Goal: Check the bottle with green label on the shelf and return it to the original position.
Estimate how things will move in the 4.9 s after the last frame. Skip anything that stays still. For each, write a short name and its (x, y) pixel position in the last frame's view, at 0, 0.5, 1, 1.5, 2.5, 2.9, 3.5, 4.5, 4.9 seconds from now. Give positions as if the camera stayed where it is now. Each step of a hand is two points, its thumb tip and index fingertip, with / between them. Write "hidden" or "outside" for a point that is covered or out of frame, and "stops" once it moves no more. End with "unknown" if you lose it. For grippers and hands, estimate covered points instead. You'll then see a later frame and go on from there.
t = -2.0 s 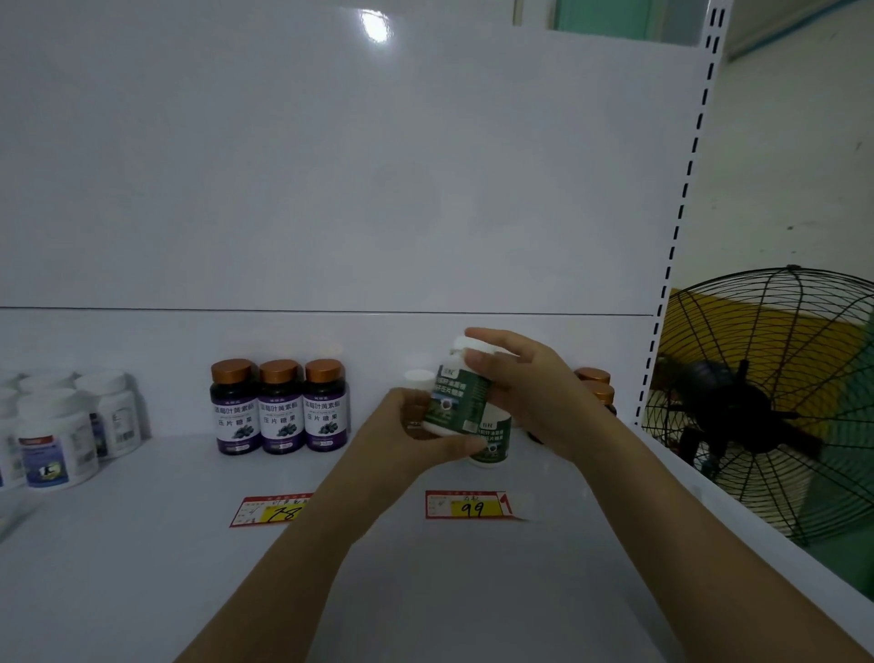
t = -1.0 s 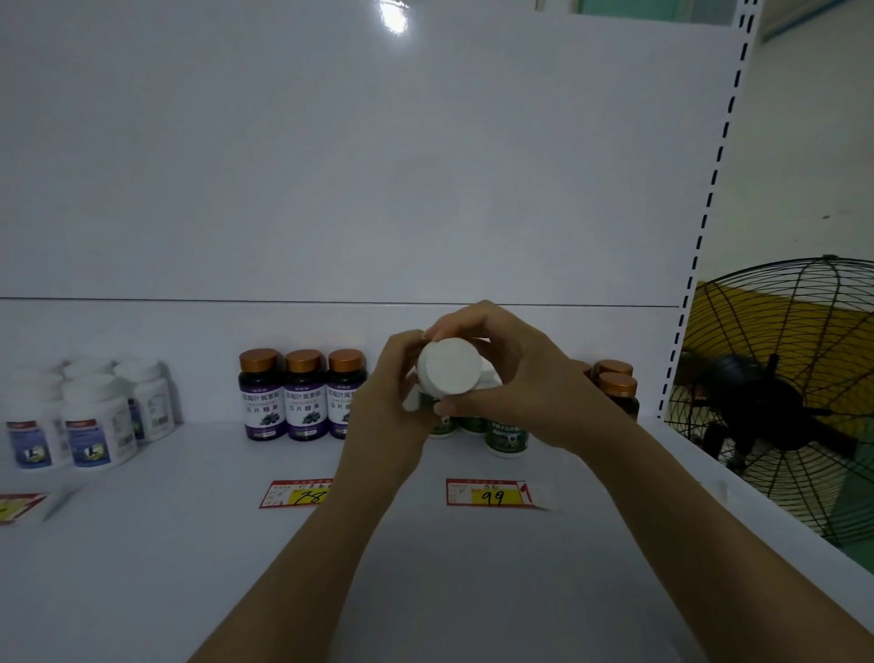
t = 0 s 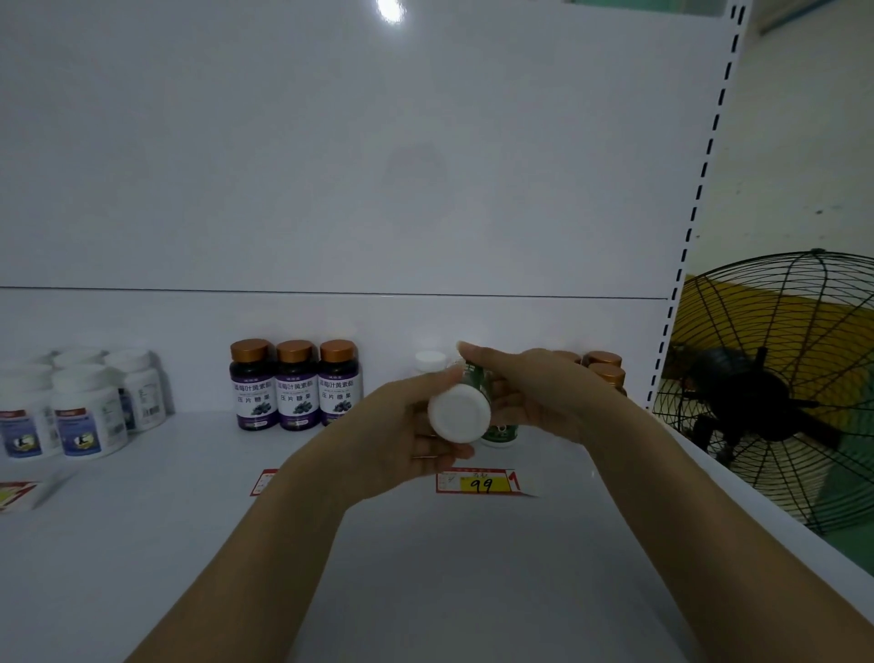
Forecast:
white bottle with green label: (464, 403) (465, 393) (522, 310) (514, 392) (554, 384) stops
brown bottle with orange cap: (608, 383) (608, 383) (608, 383) (608, 383) (608, 383) (773, 414) (805, 439) outside outside
left hand: (463, 376)/(477, 399) (480, 432)/(468, 394) (444, 438)/(429, 403) (443, 457)/(430, 436) (616, 453)/(556, 421) (667, 489)/(573, 435) (673, 488)/(575, 432) (659, 417)/(631, 391) (662, 416)/(639, 391)
right hand: (457, 348)/(458, 384) (456, 365)/(458, 355) (512, 285)/(518, 278) (509, 353)/(515, 357) (605, 362)/(605, 358) (593, 377)/(595, 364) (596, 378)/(594, 365) (632, 310)/(614, 308) (630, 308)/(610, 312)

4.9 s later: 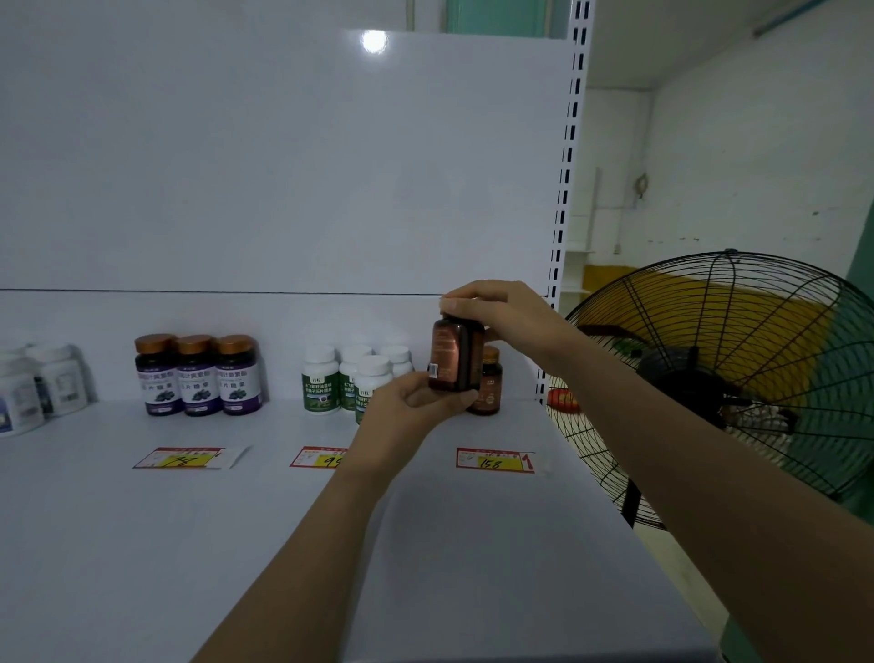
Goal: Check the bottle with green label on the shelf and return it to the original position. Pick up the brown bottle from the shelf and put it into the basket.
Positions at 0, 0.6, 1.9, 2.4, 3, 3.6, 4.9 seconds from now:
brown bottle with orange cap: (456, 349) (457, 360) (471, 382) (462, 395) (7, 414) outside outside
left hand: (471, 396)/(464, 376) (483, 392)/(462, 380) (493, 431)/(464, 388) (435, 439)/(386, 427) (11, 473)/outside outside outside
right hand: (446, 301)/(439, 305) (464, 316)/(446, 329) (463, 345)/(466, 342) (437, 367)/(449, 351) outside/(23, 344) outside outside

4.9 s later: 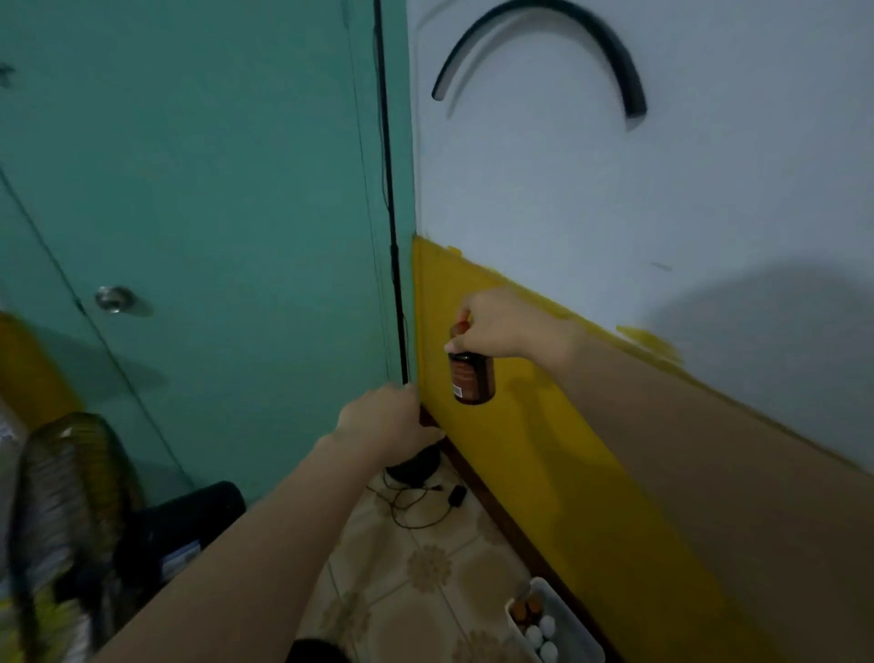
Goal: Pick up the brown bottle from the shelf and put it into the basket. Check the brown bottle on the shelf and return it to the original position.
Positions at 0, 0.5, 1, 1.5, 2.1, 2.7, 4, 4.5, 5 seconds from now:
brown bottle with orange cap: (471, 368) (521, 426) (556, 588) (559, 636) (558, 635) (558, 635) hidden hidden hidden
left hand: (447, 428)/(413, 407) (498, 467)/(487, 445) (538, 598)/(532, 573) (545, 646)/(542, 620) (535, 608)/(531, 582) (563, 408)/(557, 382) unknown
right hand: (443, 347)/(462, 336) (514, 416)/(522, 411) (558, 586)/(564, 583) (560, 637)/(569, 628) (554, 582)/(558, 571) (606, 365)/(610, 348) unknown

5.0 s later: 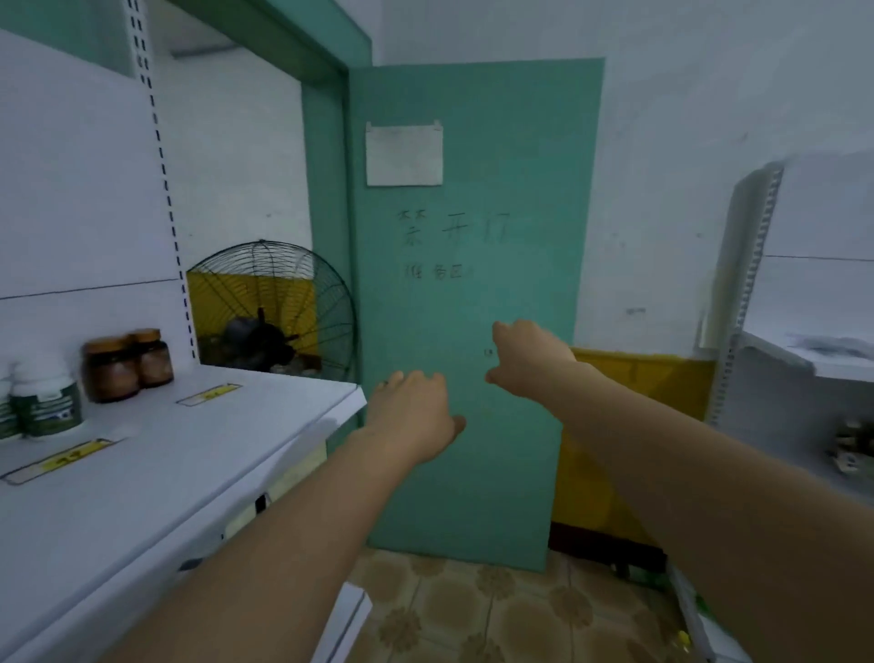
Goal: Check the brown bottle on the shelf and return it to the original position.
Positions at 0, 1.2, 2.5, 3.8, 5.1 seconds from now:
brown bottle with orange cap: (111, 369) (111, 369) (124, 310) (145, 328) (143, 321)
left hand: (467, 415)/(433, 391) (225, 374)/(143, 381) (197, 327)/(176, 323) (210, 342)/(193, 332) (209, 332)/(173, 326)
right hand: (499, 366)/(504, 345) (140, 329)/(132, 315) (127, 263)/(127, 266) (146, 280)/(145, 290) (160, 278)/(136, 279)

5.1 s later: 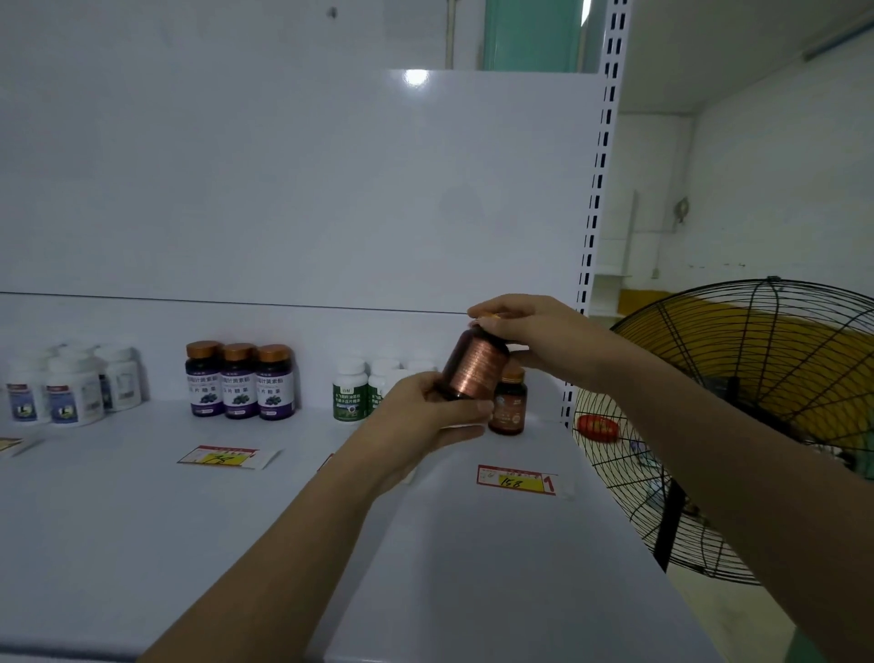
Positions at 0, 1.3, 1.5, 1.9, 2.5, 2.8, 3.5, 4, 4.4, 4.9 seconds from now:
brown bottle with orange cap: (474, 362) (478, 352) (470, 357) (465, 343) (483, 333) (490, 368) (487, 388) (472, 373) (470, 388) (473, 380)
left hand: (495, 408)/(478, 380) (502, 397)/(479, 359) (495, 401)/(475, 364) (465, 367)/(451, 315) (476, 312)/(492, 344) (486, 332)/(502, 395) (501, 430)/(481, 393) (528, 469)/(460, 424) (536, 488)/(466, 433) (539, 478)/(466, 429)
right hand: (478, 317)/(463, 314) (475, 307)/(464, 307) (468, 328)/(457, 324) (454, 375)/(454, 315) (478, 270)/(458, 300) (473, 317)/(462, 345) (476, 347)/(483, 351) (461, 352)/(473, 350) (458, 370)/(475, 361) (499, 374)/(506, 369)

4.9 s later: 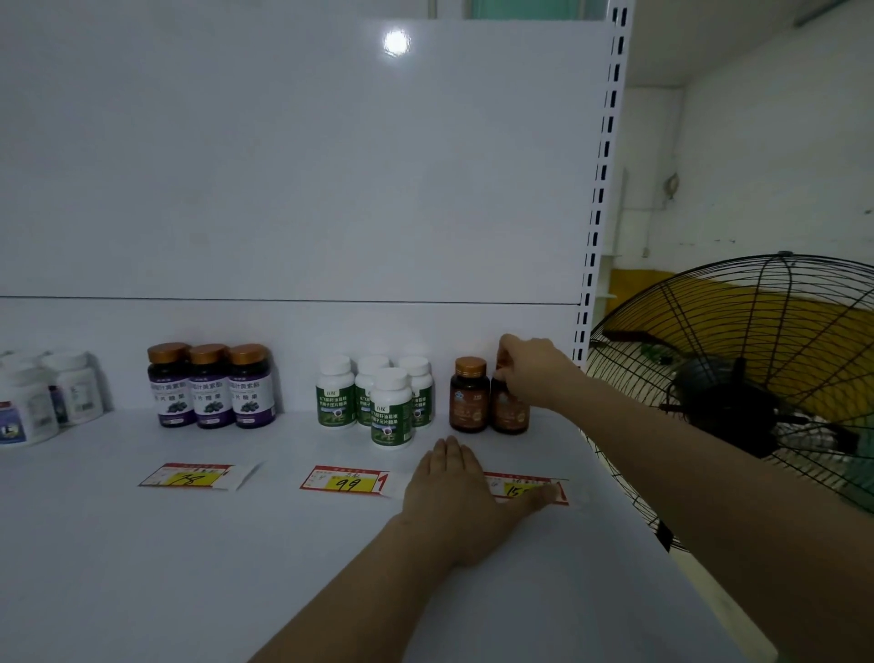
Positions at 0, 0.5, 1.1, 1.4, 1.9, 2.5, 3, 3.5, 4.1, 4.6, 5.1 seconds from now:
brown bottle with orange cap: (511, 399) (531, 344) (533, 402) (512, 399) (507, 400) (496, 413) (491, 422) (480, 417) (504, 361) (515, 437) (501, 375)
left hand: (551, 488)/(465, 431) (533, 414)/(520, 385) (543, 443)/(528, 412) (538, 434)/(502, 402) (519, 432)/(497, 397) (536, 449)/(475, 394) (528, 471)/(472, 400) (482, 436)/(450, 368) (489, 405)/(464, 333) (497, 371)/(497, 439) (504, 412)/(485, 391)
right hand: (499, 368)/(506, 362) (485, 284)/(506, 291) (481, 323)/(501, 333) (481, 323)/(477, 330) (479, 315)/(467, 321) (467, 322)/(463, 330) (477, 346)/(464, 346) (468, 393)/(459, 332) (476, 316)/(483, 268) (476, 357)/(492, 387) (467, 319)/(472, 321)

